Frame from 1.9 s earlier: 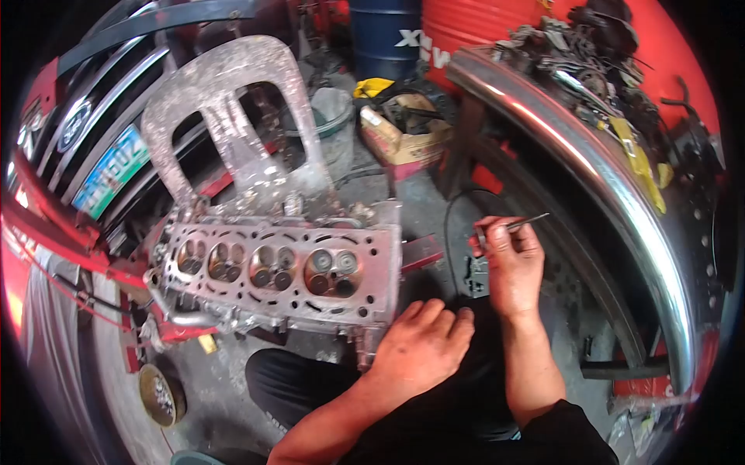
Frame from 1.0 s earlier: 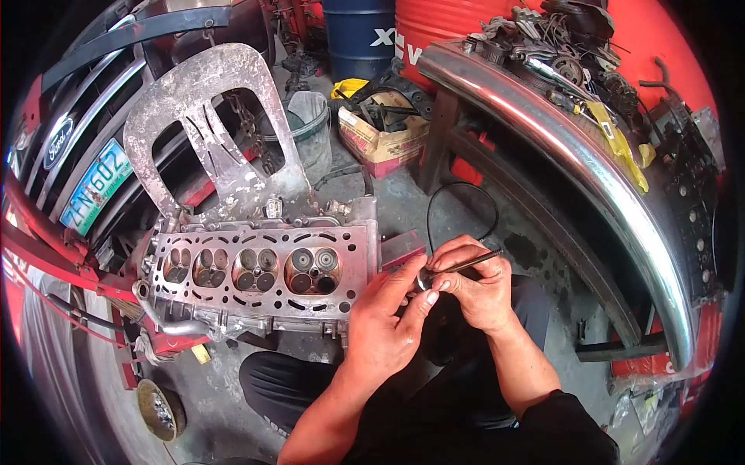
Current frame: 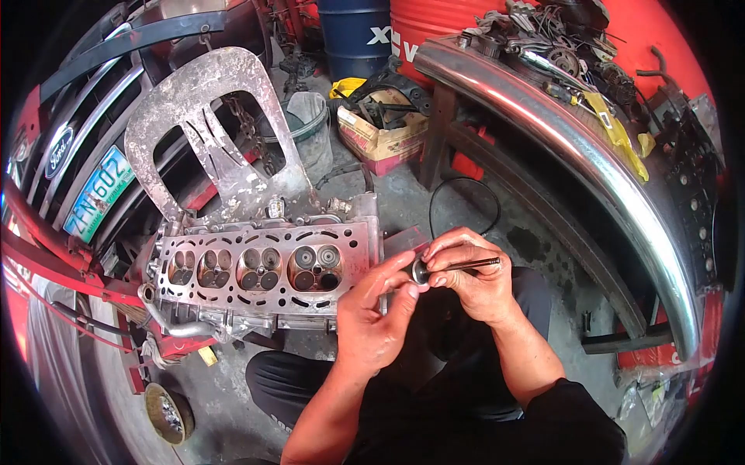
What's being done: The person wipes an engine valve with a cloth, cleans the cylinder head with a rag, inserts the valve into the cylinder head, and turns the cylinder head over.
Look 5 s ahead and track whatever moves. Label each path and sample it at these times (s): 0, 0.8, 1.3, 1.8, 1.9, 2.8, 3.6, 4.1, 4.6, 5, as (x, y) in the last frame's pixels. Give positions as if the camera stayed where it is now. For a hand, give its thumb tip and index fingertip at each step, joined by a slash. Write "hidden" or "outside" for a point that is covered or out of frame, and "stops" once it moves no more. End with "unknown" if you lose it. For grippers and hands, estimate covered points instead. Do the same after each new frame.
metal engine valve: (454, 266) (483, 247) (597, 175) (608, 272) (571, 313) hidden (620, 339) (571, 319) (541, 369) (468, 293)
white cloth: hidden hidden hidden hidden (551, 421) (524, 434) (593, 329) (549, 410) outside (413, 444)
left hand: (412, 284)/(409, 258) (400, 276)/(403, 266) (404, 276)/(406, 271) (392, 284)/(395, 298) (382, 279)/(391, 281) (380, 279)/(377, 259) (558, 306)/(566, 285) (536, 342)/(540, 312) (492, 360)/(491, 333) (439, 310)/(430, 293)
right hand: (430, 278)/(429, 267) (455, 252)/(463, 236) (582, 175)/(591, 159) (594, 275)/(594, 271) (559, 317)/(561, 314) (501, 435)/(501, 437) (609, 356)/(600, 351) (538, 327)/(541, 326) (510, 378)/(512, 368) (437, 416)/(459, 360)

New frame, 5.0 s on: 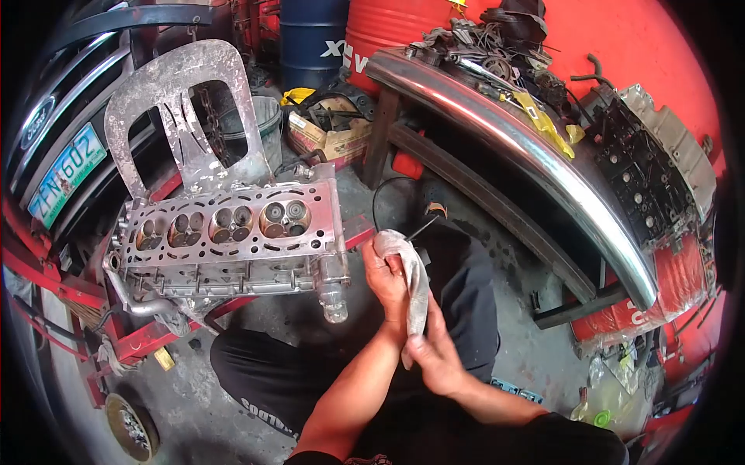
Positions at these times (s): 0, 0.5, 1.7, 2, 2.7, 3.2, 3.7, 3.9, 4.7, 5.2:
metal engine valve: (419, 230) (436, 255) (454, 264) (444, 281) (418, 288) (408, 272) (443, 298) (453, 267) (445, 262) (439, 264)
white cloth: (410, 279) (422, 263) (406, 297) (402, 300) (389, 310) (416, 292) (404, 271) (406, 275) (412, 284) (415, 271)
left hand: (396, 245)/(387, 235) (409, 252)/(427, 258) (386, 294)/(395, 286) (403, 308)/(403, 282) (393, 313)/(397, 293) (413, 308)/(417, 285) (388, 269)/(395, 269) (397, 279)/(406, 275) (385, 292)/(404, 278) (408, 287)/(407, 274)
right hand: (414, 336)/(422, 288) (462, 276)/(461, 267) (446, 265)/(444, 269) (434, 285)/(433, 291) (413, 291)/(410, 301) (433, 268)/(423, 250) (468, 286)/(451, 282) (464, 268)/(447, 263) (440, 271)/(432, 270) (431, 270)/(424, 274)

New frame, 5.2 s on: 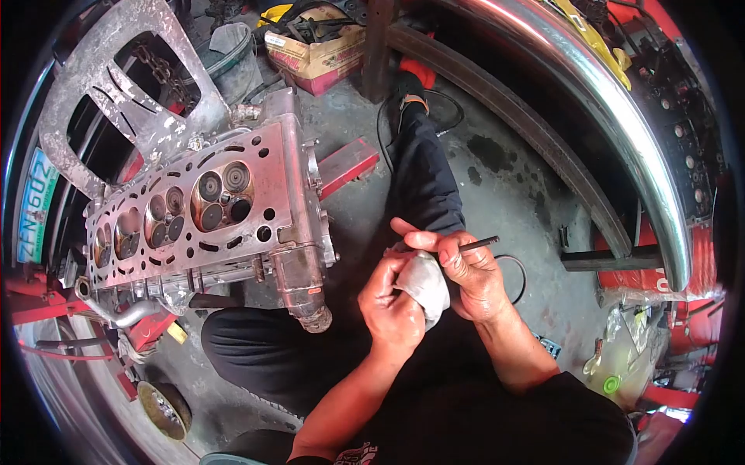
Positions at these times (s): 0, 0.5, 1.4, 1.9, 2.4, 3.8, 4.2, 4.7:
metal engine valve: (466, 248) (468, 239) (468, 247) (493, 252) (521, 259) (518, 224) (439, 221) (522, 226)
white cloth: (424, 285) (406, 296) (412, 304) (421, 301) (445, 285) (438, 288) (451, 280) (423, 274)
left hand: (416, 275)/(416, 251) (384, 261)/(403, 245) (385, 269)/(410, 254) (402, 288)/(418, 253) (414, 272)/(439, 233) (397, 263)/(425, 235) (451, 252)/(453, 229) (395, 231)/(420, 232)
right hand: (453, 257)/(442, 263) (460, 254)/(445, 256) (454, 265)/(443, 256) (470, 272)/(471, 250) (477, 259)/(501, 246) (511, 239)/(487, 237) (474, 238)/(476, 194) (519, 224)/(487, 208)

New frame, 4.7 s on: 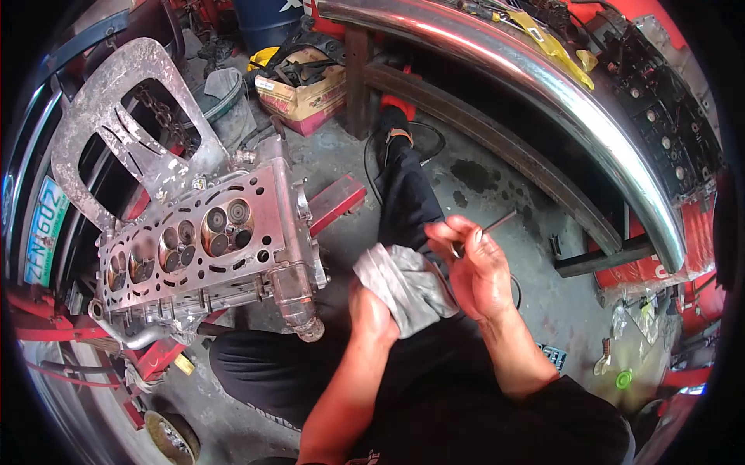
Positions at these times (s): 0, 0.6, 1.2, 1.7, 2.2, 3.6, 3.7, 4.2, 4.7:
metal engine valve: (483, 232) (432, 276) (445, 298) (443, 302) (435, 310) (409, 306) (414, 300) (419, 309) (427, 308)
white cloth: (404, 287) (390, 308) (387, 309) (388, 310) (385, 313) (372, 319) (375, 324) (368, 337) (373, 338)
left hand: (375, 251)/(398, 251) (363, 278)/(400, 259) (374, 278)/(407, 261) (368, 280)/(408, 262) (360, 287)/(402, 267) (354, 299)/(369, 292) (352, 297)/(374, 290) (345, 317)/(374, 293) (345, 318)/(377, 299)
right hand: (480, 231)/(450, 221) (405, 293)/(392, 254) (411, 306)/(422, 285) (412, 306)/(420, 288) (406, 308)/(412, 294) (387, 317)/(388, 313) (386, 319)/(387, 313) (393, 319)/(395, 302) (397, 323)/(407, 300)

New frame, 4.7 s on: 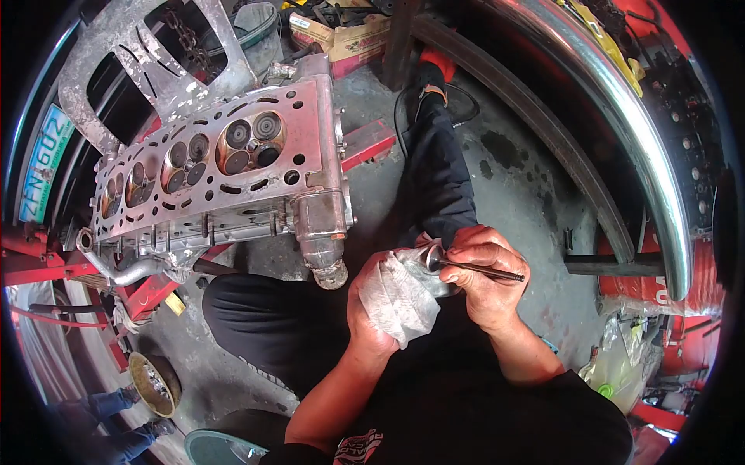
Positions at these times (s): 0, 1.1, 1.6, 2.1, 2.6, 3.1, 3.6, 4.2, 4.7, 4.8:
metal engine valve: (473, 267) (495, 262) (501, 270) (502, 267) (454, 289) hidden hidden (533, 161) (506, 155) (499, 154)
white cloth: (398, 294) (412, 280) (421, 282) (420, 281) (410, 268) (662, 106) hidden hidden hidden hidden
dirty grey rag: (179, 266) (179, 266) (179, 266) (179, 266) (179, 266) (179, 266) (179, 266) (179, 266) (173, 283) (171, 287)
left hand: (371, 267)/(410, 250) (426, 251)/(446, 239) (446, 261)/(463, 242) (428, 257)/(454, 238) (389, 240)/(420, 233) (422, 295)/(411, 257) (259, 370)/(256, 348) (258, 346)/(259, 343) (178, 275)/(178, 278) (150, 296)/(156, 295)
right hand: (436, 280)/(452, 255) (456, 268)/(477, 252) (461, 273)/(484, 255) (464, 267)/(486, 253) (442, 312)/(438, 305) (674, 94)/(667, 95) (672, 84)/(673, 91) (526, 175)/(524, 162) (537, 217)/(539, 200) (537, 216)/(537, 210)

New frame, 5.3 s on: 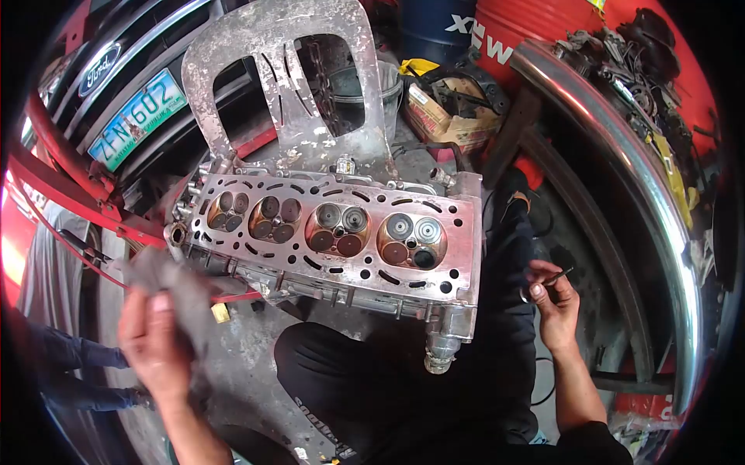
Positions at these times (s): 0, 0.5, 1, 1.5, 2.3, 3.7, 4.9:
metal engine valve: (547, 282) (462, 363) (566, 307) (685, 193) hidden hidden hidden
dirty grey rag: (172, 291) (430, 215) (333, 238) (276, 247) (354, 219) (427, 205) (416, 232)
left hand: (164, 295)/(165, 274) (399, 271)/(415, 253) (320, 222)/(343, 208) (234, 246)/(247, 215) (233, 165)/(310, 125) (299, 195)/(279, 174) (300, 195)/(280, 178)
right hand: (534, 284)/(535, 287) (433, 382)/(446, 366) (556, 315)/(547, 311) (681, 183)/(681, 192) (487, 380)/(476, 337) (461, 268)/(437, 256) (463, 258)/(417, 252)

